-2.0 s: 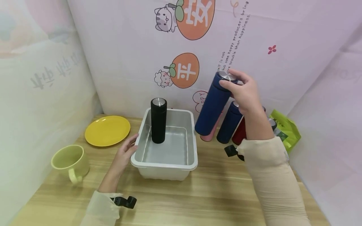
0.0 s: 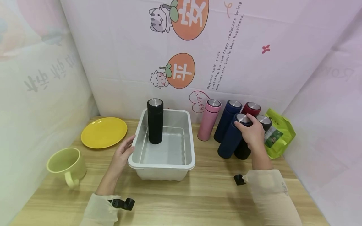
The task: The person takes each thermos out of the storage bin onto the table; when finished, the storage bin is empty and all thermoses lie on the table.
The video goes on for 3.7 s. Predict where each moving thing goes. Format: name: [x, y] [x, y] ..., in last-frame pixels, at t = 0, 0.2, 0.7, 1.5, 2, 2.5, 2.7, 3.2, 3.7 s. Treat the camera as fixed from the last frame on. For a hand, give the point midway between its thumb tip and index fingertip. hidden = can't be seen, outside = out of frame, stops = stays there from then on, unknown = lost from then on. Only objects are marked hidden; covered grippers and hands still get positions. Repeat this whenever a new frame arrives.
right hand: [245, 117] [246, 117] [241, 105] [199, 91] [177, 94] [162, 99] [160, 100] [158, 103] [160, 97]

